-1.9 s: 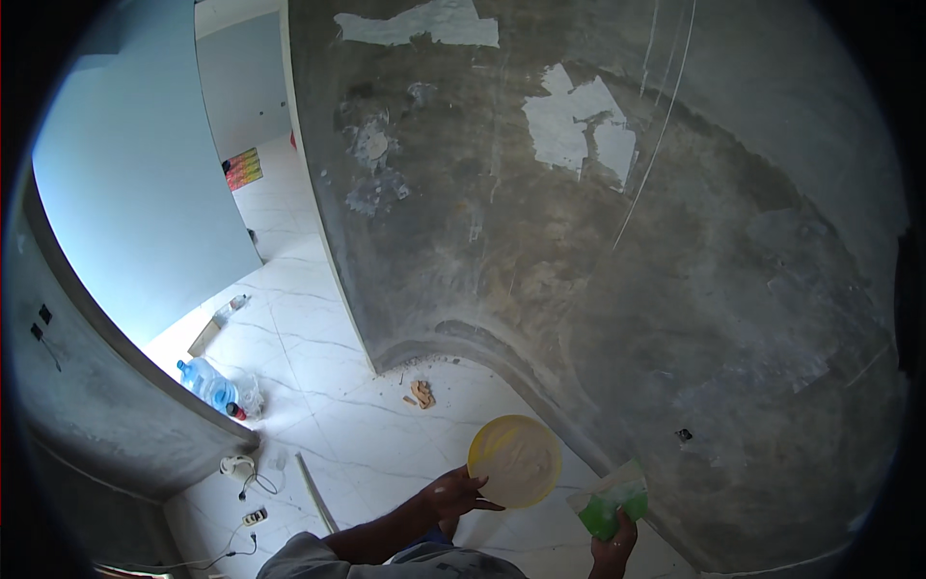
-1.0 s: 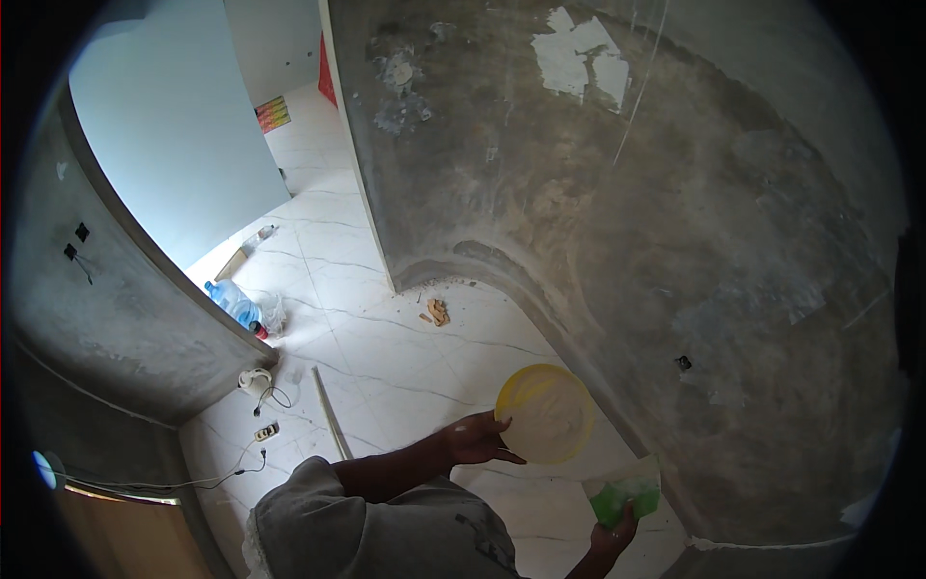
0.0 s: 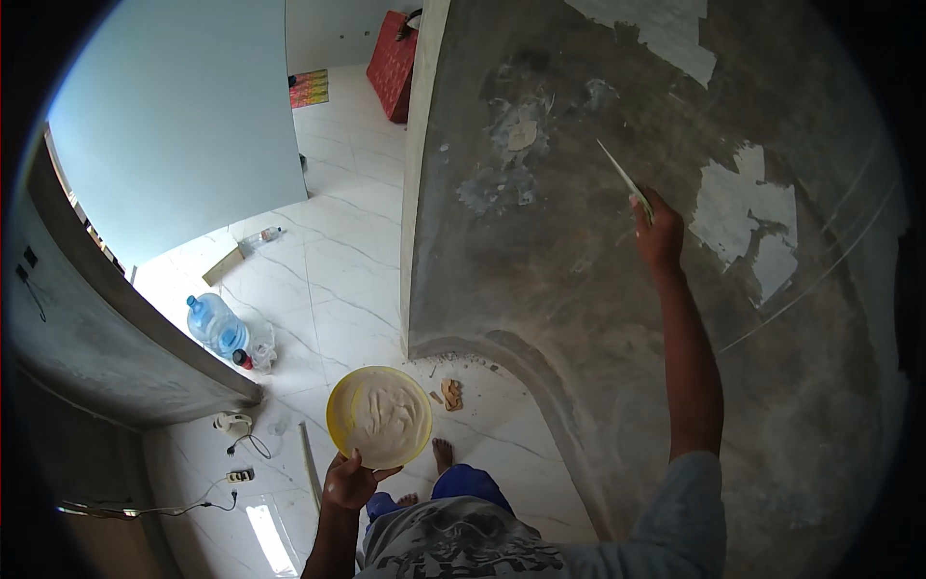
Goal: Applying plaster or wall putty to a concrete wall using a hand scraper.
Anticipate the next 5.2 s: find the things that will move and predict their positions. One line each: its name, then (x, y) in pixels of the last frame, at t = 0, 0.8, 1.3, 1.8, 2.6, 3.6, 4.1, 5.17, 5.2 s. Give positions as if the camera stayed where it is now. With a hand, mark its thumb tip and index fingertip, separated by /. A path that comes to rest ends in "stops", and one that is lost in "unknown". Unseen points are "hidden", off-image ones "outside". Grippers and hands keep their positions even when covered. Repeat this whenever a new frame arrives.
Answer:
yellow bowl of putty: (379, 418) (365, 357) (369, 399) (324, 573) outside outside outside outside outside
green plastic scraper: (625, 178) (591, 134) (535, 310) (363, 435) (261, 569) (212, 567) outside hidden hidden
left hand: (358, 450)/(374, 428) (358, 392)/(361, 374) (371, 441)/(373, 418) outside outside outside outside outside outside
right hand: (634, 204)/(636, 189) (596, 149)/(588, 134) (555, 306)/(547, 301) (369, 426)/(358, 419) (260, 563)/(252, 558) (198, 554)/(199, 557) outside unknown

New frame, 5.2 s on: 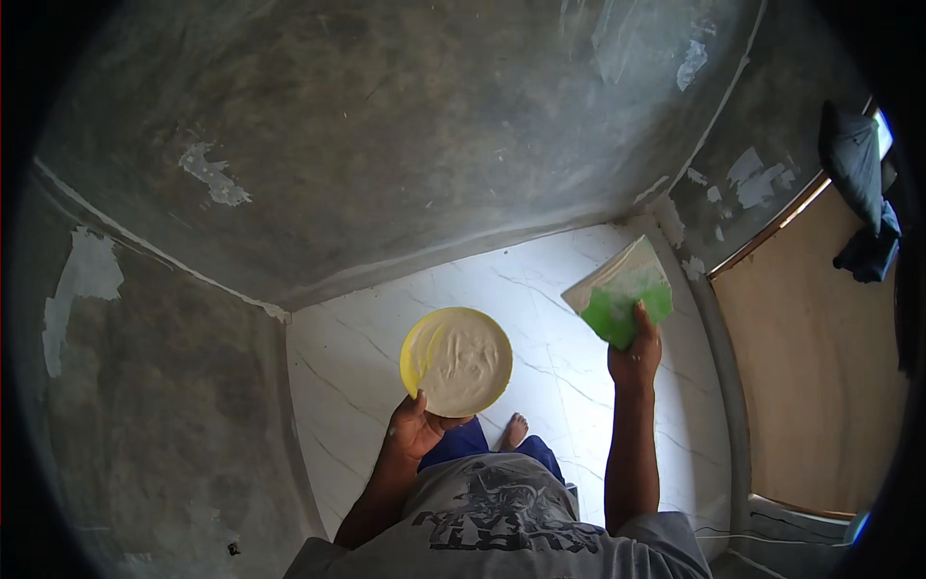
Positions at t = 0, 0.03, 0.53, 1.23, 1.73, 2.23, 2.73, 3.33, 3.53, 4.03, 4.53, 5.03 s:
yellow bowl of putty: (456, 362) (455, 357) (422, 254) (413, 212) (421, 169) (420, 168) (416, 179) (415, 189) (426, 172) (423, 182) (428, 185) (411, 244)
green plastic scraper: (621, 294) (622, 280) (571, 127) (536, 55) (557, 57) (515, 104) (520, 113) (545, 85) (512, 74) (562, 76) (519, 183) (550, 189)
left hand: (424, 390)/(453, 368) (424, 385)/(453, 364) (391, 283)/(417, 271) (384, 228)/(406, 230) (386, 173)/(411, 185) (378, 165)/(404, 181) (378, 177)/(403, 195) (377, 193)/(403, 206) (386, 172)/(412, 188) (386, 187)/(411, 199) (391, 191)/(417, 197) (377, 259)/(401, 265)
right hand: (641, 306)/(635, 294) (641, 289)/(635, 278) (589, 127)/(583, 128) (537, 75)/(540, 56) (554, 71)/(558, 63) (530, 114)/(527, 97) (528, 121)/(535, 114) (540, 82)/(540, 88) (528, 82)/(527, 82) (557, 79)/(556, 83) (526, 177)/(519, 190) (551, 190)/(551, 192)

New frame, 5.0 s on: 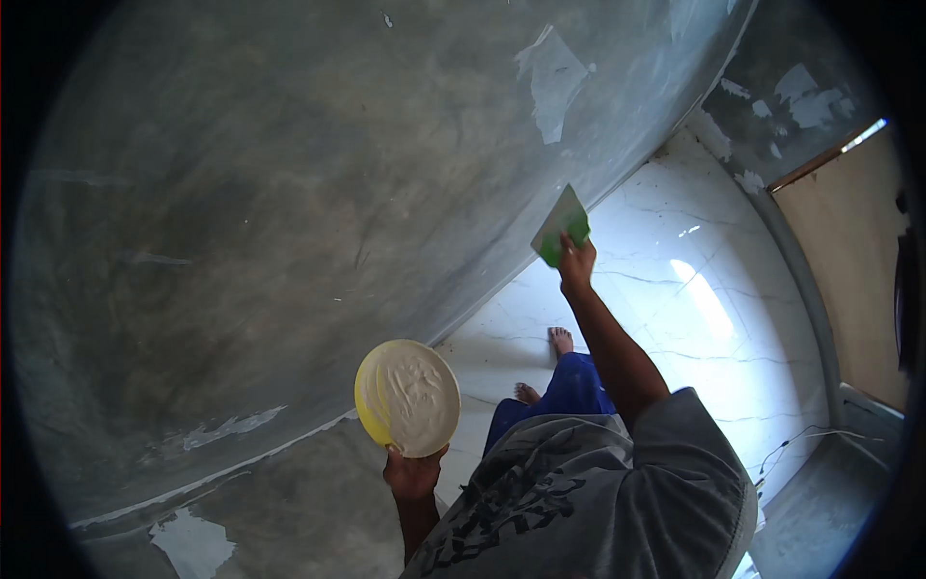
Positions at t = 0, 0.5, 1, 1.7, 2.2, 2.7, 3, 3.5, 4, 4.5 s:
yellow bowl of putty: (407, 398) (385, 432) (384, 454) (380, 467) (388, 463) (390, 449) (390, 452) (392, 451) (401, 449) (395, 457)
green plastic scraper: (561, 227) (530, 233) (529, 216) (508, 224) (543, 215) (445, 278) (463, 364) (458, 335) (440, 364) (416, 376)
left hand: (386, 449)/(403, 415) (371, 477)/(383, 448) (371, 493)/(382, 467) (365, 506)/(377, 482) (376, 499)/(388, 473) (379, 487)/(392, 458) (383, 487)/(393, 457) (393, 481)/(401, 457) (402, 477)/(408, 455) (398, 483)/(403, 460)
right hand: (561, 234)/(563, 227) (533, 241)/(535, 233) (525, 226)/(527, 218) (506, 238)/(510, 229) (552, 203)/(554, 209) (457, 289)/(461, 285) (471, 360)/(467, 349) (465, 334)/(463, 323) (443, 364)/(438, 341) (418, 376)/(409, 352)

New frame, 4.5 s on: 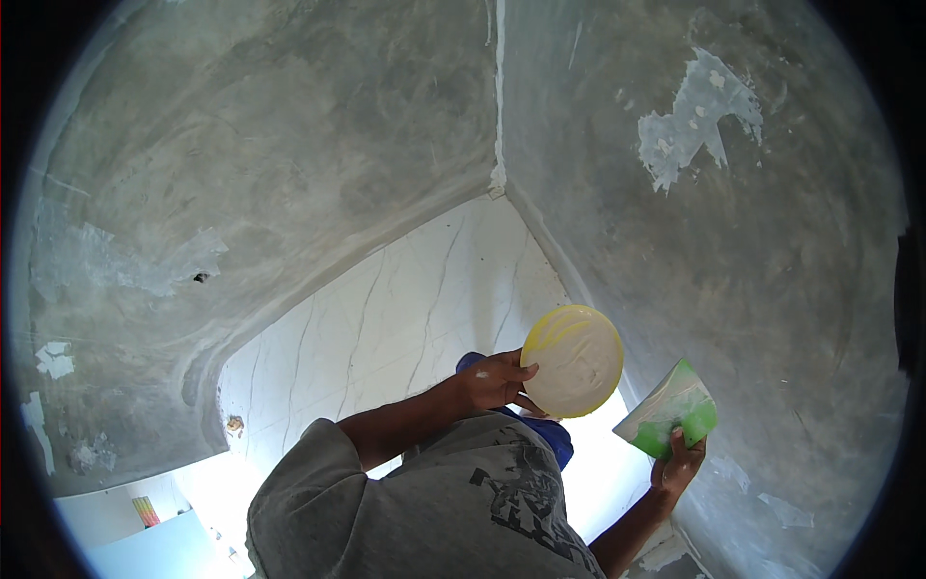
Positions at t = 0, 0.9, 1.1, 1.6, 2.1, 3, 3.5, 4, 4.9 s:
yellow bowl of putty: (572, 360) (558, 348) (547, 342) (489, 350) (411, 345) (337, 199) (384, 146) (409, 137) (421, 124)
green plastic scraper: (668, 413) (614, 355) (596, 367) (545, 356) (439, 368) (370, 218) (461, 143) (429, 86) (446, 154)
left hand: (537, 364)/(555, 357) (520, 354)/(541, 347) (510, 350)/(532, 343) (454, 358)/(483, 352) (373, 347)/(410, 342) (305, 217)/(334, 211) (346, 153)/(376, 156) (370, 138)/(398, 144) (391, 123)/(415, 133)
right hand: (677, 428)/(691, 409) (624, 365)/(625, 358) (612, 378)/(612, 368) (562, 358)/(571, 342) (449, 374)/(454, 354) (374, 209)/(389, 199) (472, 138)/(489, 128) (453, 86)/(439, 75) (451, 146)/(461, 142)

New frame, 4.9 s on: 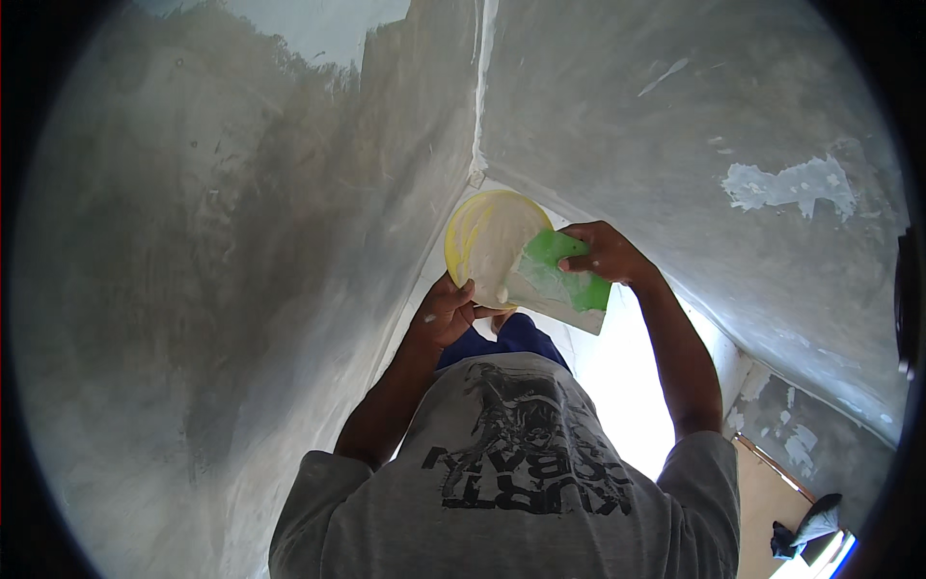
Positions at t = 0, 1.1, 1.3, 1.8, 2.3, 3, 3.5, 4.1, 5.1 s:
yellow bowl of putty: (499, 250) (430, 304) (426, 314) (421, 305) (417, 308) (426, 299) (420, 296) (432, 280) (421, 289)
green plastic scraper: (558, 278) (530, 176) (497, 183) (442, 169) (454, 171) (465, 147) (470, 109) (459, 41) (476, 129)
left hand: (470, 278)/(488, 257) (406, 333)/(417, 310) (407, 337)/(416, 320) (402, 321)/(410, 310) (407, 321)/(413, 312) (402, 322)/(414, 305) (394, 332)/(410, 308) (400, 318)/(419, 289) (396, 321)/(410, 298)
right hand: (565, 271)/(556, 245) (537, 181)/(536, 170) (502, 185)/(504, 176) (441, 193)/(448, 174) (468, 174)/(470, 174) (467, 144)/(470, 146) (471, 104)/(475, 109) (471, 62)/(476, 55) (479, 125)/(480, 123)

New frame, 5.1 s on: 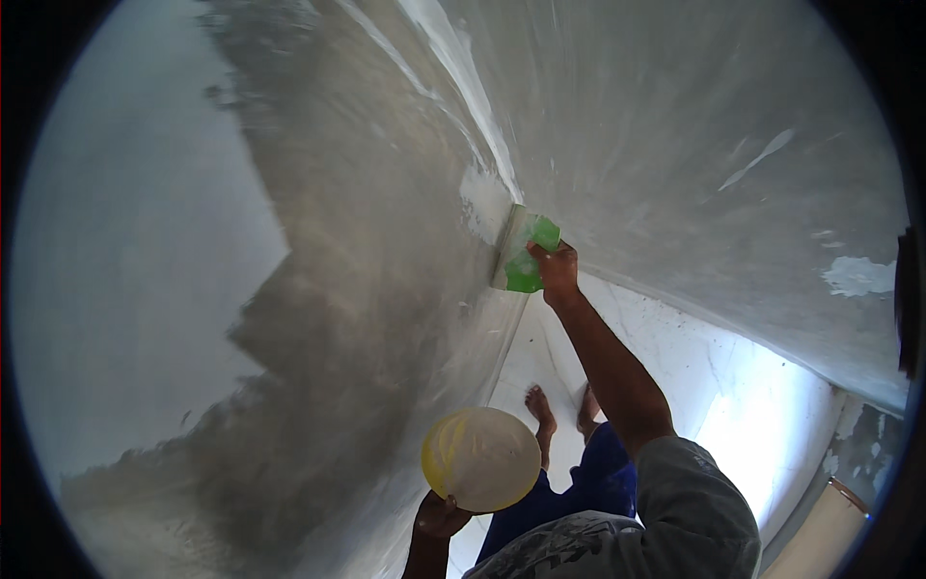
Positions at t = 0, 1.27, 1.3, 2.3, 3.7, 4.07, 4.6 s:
yellow bowl of putty: (480, 459) (461, 480) (461, 480) (455, 476) (438, 488) (439, 491) (448, 486)
green plastic scraper: (527, 249) (388, 180) (383, 203) (487, 127) (466, 243) (496, 171) (525, 227)
left hand: (454, 498)/(471, 465) (433, 520)/(451, 483) (433, 520)/(451, 483) (427, 521)/(446, 480) (414, 533)/(430, 491) (416, 534)/(432, 496) (423, 533)/(437, 489)
right hand: (529, 245)/(530, 240) (403, 212)/(406, 167) (411, 229)/(414, 187) (479, 180)/(490, 151) (480, 260)/(486, 234) (495, 201)/(503, 182) (522, 247)/(527, 230)

